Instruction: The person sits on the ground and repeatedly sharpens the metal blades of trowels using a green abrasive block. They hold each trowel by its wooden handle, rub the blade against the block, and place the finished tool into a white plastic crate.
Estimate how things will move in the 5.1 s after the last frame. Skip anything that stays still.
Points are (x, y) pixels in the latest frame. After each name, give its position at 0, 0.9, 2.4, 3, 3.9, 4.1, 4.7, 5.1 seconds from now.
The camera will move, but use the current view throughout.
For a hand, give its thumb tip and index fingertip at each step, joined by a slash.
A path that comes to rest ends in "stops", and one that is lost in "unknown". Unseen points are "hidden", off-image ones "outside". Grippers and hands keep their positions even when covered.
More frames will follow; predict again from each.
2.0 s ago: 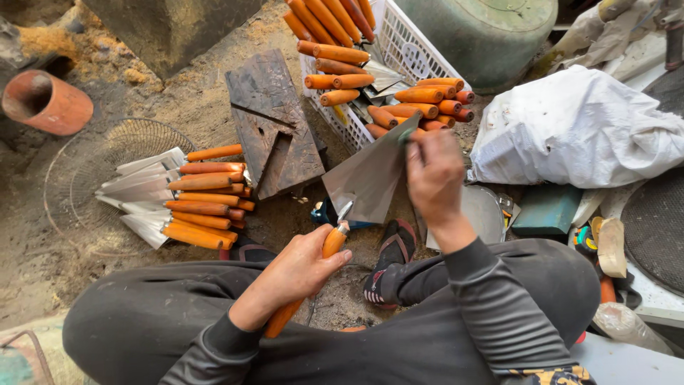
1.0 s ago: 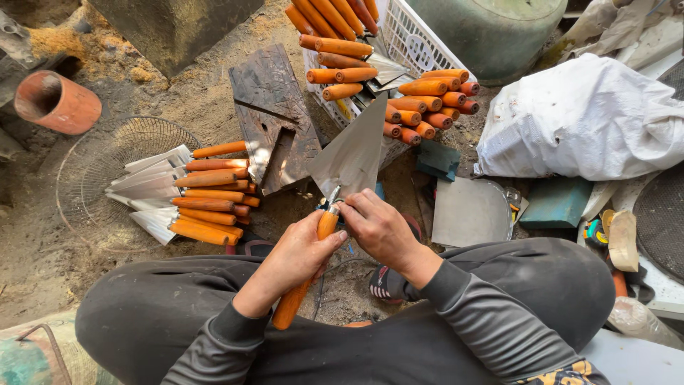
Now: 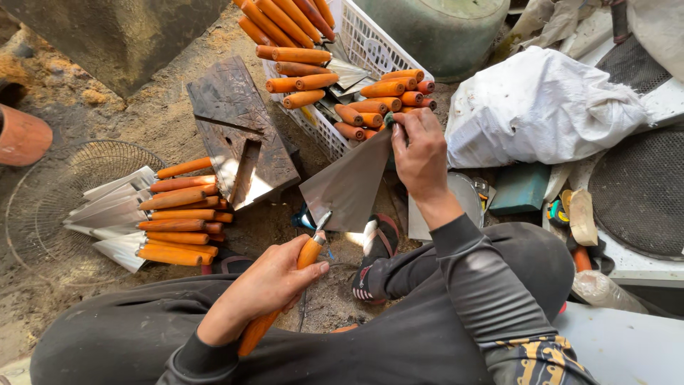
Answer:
pointed trowel with orange wooden handle: (322, 226) (329, 233) (320, 236) (327, 228) (310, 208) (319, 215) (319, 217) (310, 211)
small green abrasive pad: (389, 120) (353, 159) (312, 224) (399, 132) (327, 193) hidden hidden hidden
left hand: (328, 266)/(313, 265) (336, 273)/(319, 264) (324, 269)/(310, 259) (333, 273)/(317, 264) (324, 251)/(310, 240) (328, 255)/(310, 241) (318, 257)/(302, 243) (318, 250)/(298, 234)
right hand: (395, 127)/(396, 119) (360, 165)/(361, 158) (327, 232)/(316, 220) (404, 136)/(405, 130) (334, 200)/(333, 190) (322, 212)/(316, 199) (323, 227)/(316, 217) (327, 224)/(316, 214)

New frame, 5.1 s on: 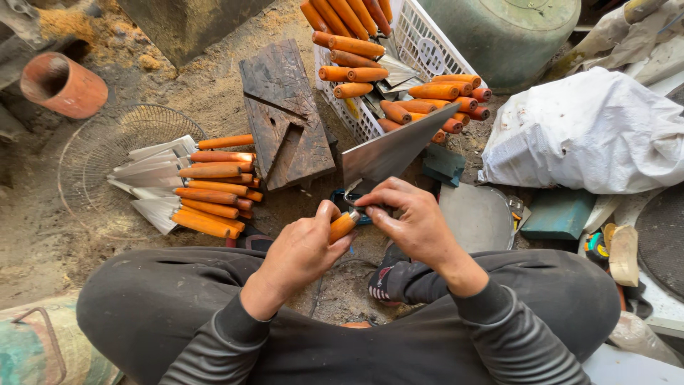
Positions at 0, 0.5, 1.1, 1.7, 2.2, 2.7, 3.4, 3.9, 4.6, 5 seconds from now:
pointed trowel with orange wooden handle: (352, 197) (342, 190) (272, 146) (265, 153) (302, 175) (337, 205) (332, 208) (332, 217) (334, 211) (325, 200)
small green abrasive pad: hidden (348, 193) hidden hidden (383, 143) (381, 146) (335, 186) (334, 169) (414, 123) (369, 165)
left hand: (353, 236)/(336, 217) (336, 207)/(337, 221) (275, 171)/(286, 168) (282, 175)/(278, 188) (316, 202)/(306, 207) (340, 230)/(327, 232) (336, 237)/(324, 240) (337, 245)/(323, 249) (333, 239)/(317, 244) (326, 230)/(311, 233)
right hand: (367, 212)/(358, 200) (353, 208)/(351, 192) (369, 193)/(373, 189) (347, 200)/(347, 201) (387, 148)/(388, 142) (381, 148)/(383, 143) (345, 198)/(343, 184) (344, 181)/(342, 169) (415, 130)/(419, 124) (378, 174)/(378, 162)

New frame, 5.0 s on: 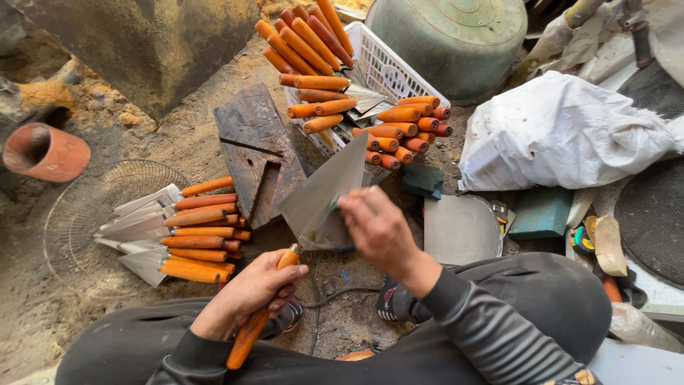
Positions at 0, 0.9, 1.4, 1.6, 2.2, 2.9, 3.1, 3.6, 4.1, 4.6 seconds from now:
pointed trowel with orange wooden handle: (302, 240) (298, 242) (314, 251) (303, 248) (319, 256) (324, 256) (316, 257) (299, 243) (298, 239) (295, 228)
small green abrasive pad: (336, 203) (325, 228) (324, 203) (304, 251) (331, 200) (393, 150) (388, 152) (314, 234) (303, 237) (319, 224)
left hand: (306, 270)/(293, 275) (307, 266)/(295, 270) (317, 278)/(305, 283) (312, 275)/(299, 281) (321, 284)/(308, 289) (321, 285)/(306, 291) (319, 285)/(303, 293) (308, 268)/(300, 271) (309, 262)/(303, 261) (300, 248)/(297, 251)
right hand: (346, 210)/(344, 199) (332, 236)/(332, 227) (327, 211)/(324, 201) (320, 253)/(306, 243) (342, 205)/(343, 198) (396, 155)/(401, 155) (394, 157)/(399, 155) (321, 241)/(324, 234) (310, 250)/(305, 238) (327, 245)/(319, 230)

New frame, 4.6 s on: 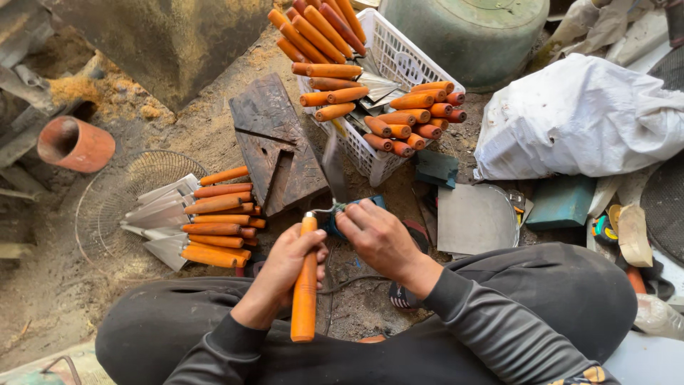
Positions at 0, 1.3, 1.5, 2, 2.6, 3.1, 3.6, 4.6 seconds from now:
pointed trowel with orange wooden handle: (315, 212) (355, 77) (354, 76) (355, 70) (346, 66) hidden hidden hidden
small green abrasive pad: (339, 207) hidden hidden hidden hidden hidden (385, 161) (350, 173)
pointed trowel with orange wooden handle: (189, 252) (189, 252) (189, 252) (189, 252) (189, 252) (189, 252) (189, 252) (169, 187)
left hand: (320, 231)/(317, 234) (363, 93)/(361, 74) (357, 100)/(357, 59) (355, 91)/(348, 71) (341, 61)/(336, 55) (359, 80)/(349, 69) (166, 122)/(143, 115) (180, 187)/(181, 193)
right hand: (347, 228)/(339, 213) (376, 202)/(375, 190) (375, 197)/(375, 187) (399, 181)/(399, 170) (388, 180)/(391, 174) (383, 179)/(387, 169) (391, 167)/(389, 154) (354, 182)/(345, 161)

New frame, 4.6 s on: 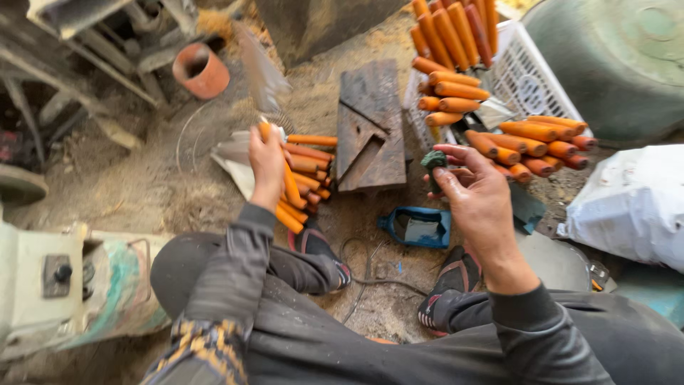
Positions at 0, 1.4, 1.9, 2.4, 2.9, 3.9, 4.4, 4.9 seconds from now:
small green abrasive pad: (434, 161) (436, 174) (457, 166) (495, 155) (512, 160) (524, 152) (427, 194) (548, 139)
pointed trowel with orange wooden handle: (265, 124) (449, 203) (438, 192) (447, 199) (454, 207) (451, 221) (431, 201) (443, 217)
left hand: (274, 127)/(272, 133) (417, 217)/(405, 228) (404, 208)/(392, 218) (407, 214)/(394, 223) (409, 223)/(398, 231) (416, 233)/(397, 240) (405, 218)/(395, 227) (415, 231)/(398, 238)
right hand: (435, 171)/(433, 149) (442, 197)/(439, 176) (465, 184)/(464, 162) (500, 167)/(501, 150) (517, 171)/(522, 156) (531, 162)/(536, 149) (432, 209)/(432, 194) (555, 147)/(561, 137)

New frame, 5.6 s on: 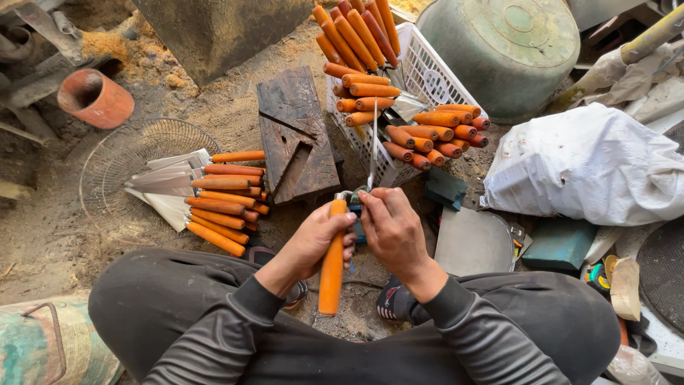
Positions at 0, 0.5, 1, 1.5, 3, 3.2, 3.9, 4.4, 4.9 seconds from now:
small green abrasive pad: (358, 197) (360, 197) (355, 220) hidden (425, 147) (378, 193) (393, 192) (374, 210) (412, 174)
pointed trowel with orange wooden handle: (347, 195) (348, 192) (302, 176) (293, 176) (369, 225) (362, 218) (363, 213) (367, 214) (367, 223)
left hand: (353, 216)/(354, 215) (350, 210)/(350, 212) (313, 192)/(308, 196) (302, 194)/(301, 204) (369, 262)/(357, 264) (366, 254)/(356, 255) (366, 249)/(353, 251) (367, 251)/(357, 252) (369, 261)/(358, 260)
right hand: (364, 205)/(364, 191) (365, 205)/(362, 193) (355, 223)/(355, 220) (356, 222)/(354, 220) (428, 155)/(431, 149) (384, 206)/(384, 193) (398, 202)/(396, 188) (383, 234)/(376, 212) (420, 186)/(415, 172)

